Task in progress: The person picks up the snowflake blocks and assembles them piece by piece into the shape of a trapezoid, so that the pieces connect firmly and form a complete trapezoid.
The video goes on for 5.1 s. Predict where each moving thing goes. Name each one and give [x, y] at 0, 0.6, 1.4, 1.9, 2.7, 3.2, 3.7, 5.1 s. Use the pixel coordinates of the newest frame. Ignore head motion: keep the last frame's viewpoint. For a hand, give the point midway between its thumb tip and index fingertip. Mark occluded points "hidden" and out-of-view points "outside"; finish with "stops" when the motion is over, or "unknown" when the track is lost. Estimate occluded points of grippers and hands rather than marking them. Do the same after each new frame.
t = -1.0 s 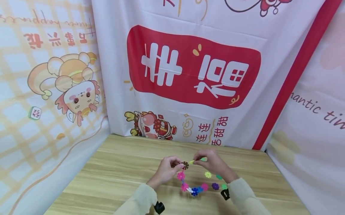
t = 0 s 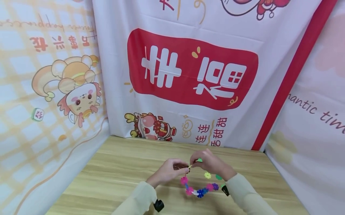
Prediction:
multicolored snowflake block chain: [195, 192] [186, 188] [185, 186] [185, 186] [188, 184] [187, 183] [185, 184] [189, 190]
yellow snowflake block: [189, 167] [186, 166] [183, 166] [183, 165] [186, 163] [186, 164] [186, 164] [180, 169]
light green snowflake block: [199, 160] [199, 160] [200, 159] [201, 163] [193, 161] [190, 161] [189, 160] [184, 162]
left hand: [185, 167] [185, 167] [182, 168] [182, 166] [185, 165] [186, 165] [186, 164] [178, 163]
right hand: [186, 165] [185, 164] [197, 160] [199, 162] [190, 160] [187, 161] [187, 161] [203, 174]

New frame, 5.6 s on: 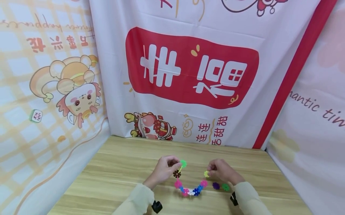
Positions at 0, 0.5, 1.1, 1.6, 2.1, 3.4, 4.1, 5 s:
multicolored snowflake block chain: [189, 192] [190, 196] [189, 199] [188, 202] [195, 199] [188, 191] [188, 190] [193, 189]
yellow snowflake block: [181, 169] [183, 171] [182, 172] [182, 174] [184, 179] hidden hidden hidden
yellow snowflake block: [206, 174] [198, 165] [192, 165] [191, 169] stops
purple snowflake block: [216, 186] [216, 186] [216, 186] [216, 186] [216, 186] [215, 183] [202, 163] [193, 165]
left hand: [178, 164] [180, 166] [181, 167] [181, 168] [187, 169] [186, 171] [185, 169] [189, 170]
right hand: [205, 173] [196, 166] [190, 166] [189, 168] [188, 169] [211, 182] [198, 164] [189, 166]

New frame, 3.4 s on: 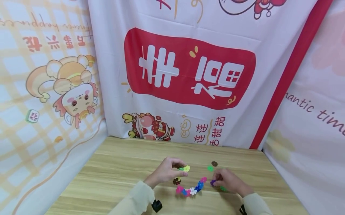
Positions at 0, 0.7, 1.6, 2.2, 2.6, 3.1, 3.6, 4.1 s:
multicolored snowflake block chain: [187, 192] [187, 190] [192, 189] [194, 186] [193, 185] [193, 185] [194, 187] [192, 189]
purple snowflake block: [213, 183] [201, 163] [191, 165] [191, 164] [188, 162] stops
light green snowflake block: [224, 189] [224, 189] [224, 189] [224, 189] [224, 189] [223, 187] [221, 172] [203, 159]
left hand: [184, 171] [184, 170] [187, 170] [186, 163] [183, 161] stops
right hand: [209, 182] [197, 164] [187, 166] [192, 163] [213, 178] [217, 187] [215, 173] [200, 160]

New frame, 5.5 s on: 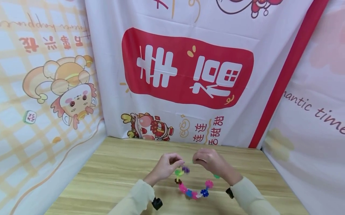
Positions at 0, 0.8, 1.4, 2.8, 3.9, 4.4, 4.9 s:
multicolored snowflake block chain: [189, 193] [195, 207] [193, 202] [189, 192] [183, 185] stops
yellow snowflake block: [178, 177] [182, 199] [183, 189] hidden hidden hidden hidden
light green snowflake block: [178, 172] [180, 191] [182, 182] [179, 176] hidden hidden hidden
yellow snowflake block: hidden [183, 185] [185, 176] hidden hidden hidden hidden
purple snowflake block: [186, 170] [186, 180] [187, 171] [185, 164] [178, 166] stops
light green snowflake block: hidden [205, 169] [192, 167] [190, 164] [184, 166] stops
dark green snowflake block: [217, 176] hidden hidden hidden [215, 170] [200, 160] [189, 162]
left hand: [181, 162] [184, 176] [183, 167] [190, 166] [183, 167] stops
right hand: [189, 162] [192, 170] [190, 167] [189, 165] [212, 169] [198, 160] [188, 162]

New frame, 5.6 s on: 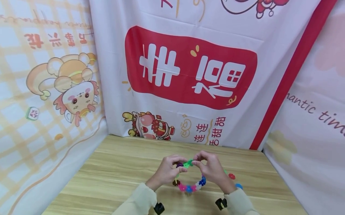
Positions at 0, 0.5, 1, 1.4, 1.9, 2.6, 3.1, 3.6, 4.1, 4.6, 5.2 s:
multicolored snowflake block chain: [186, 188] [194, 187] [188, 184] [185, 188] [186, 190] [187, 193] [186, 195] [186, 196] [182, 197] [182, 196] [181, 192]
light green snowflake block: hidden [182, 175] [178, 173] [174, 176] [175, 176] [176, 178] [175, 179] [174, 180] [172, 180] [172, 180] [173, 177]
purple snowflake block: [180, 164] hidden hidden hidden hidden [180, 170] [180, 170] [180, 170] [178, 172] hidden hidden
light green snowflake block: [210, 169] [210, 169] [210, 169] [210, 169] [211, 171] [209, 162] [198, 158] [197, 159] [193, 160] stops
right hand: [188, 161] [190, 160] [202, 158] [205, 167] [208, 172] [205, 160] [197, 159] [193, 160] stops

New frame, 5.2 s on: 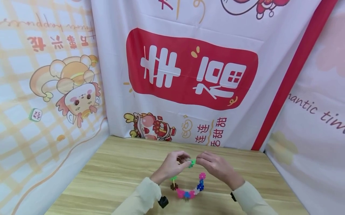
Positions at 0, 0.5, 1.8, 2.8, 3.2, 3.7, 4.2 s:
dark green snowflake block: [191, 165] [188, 163] [186, 165] [186, 166] [186, 165] [185, 167] [182, 166]
light green snowflake block: hidden hidden [220, 167] [197, 162] [194, 162] [194, 160] [191, 158]
right hand: [193, 163] [202, 162] [217, 167] [195, 161] [192, 161] [189, 158] [207, 157]

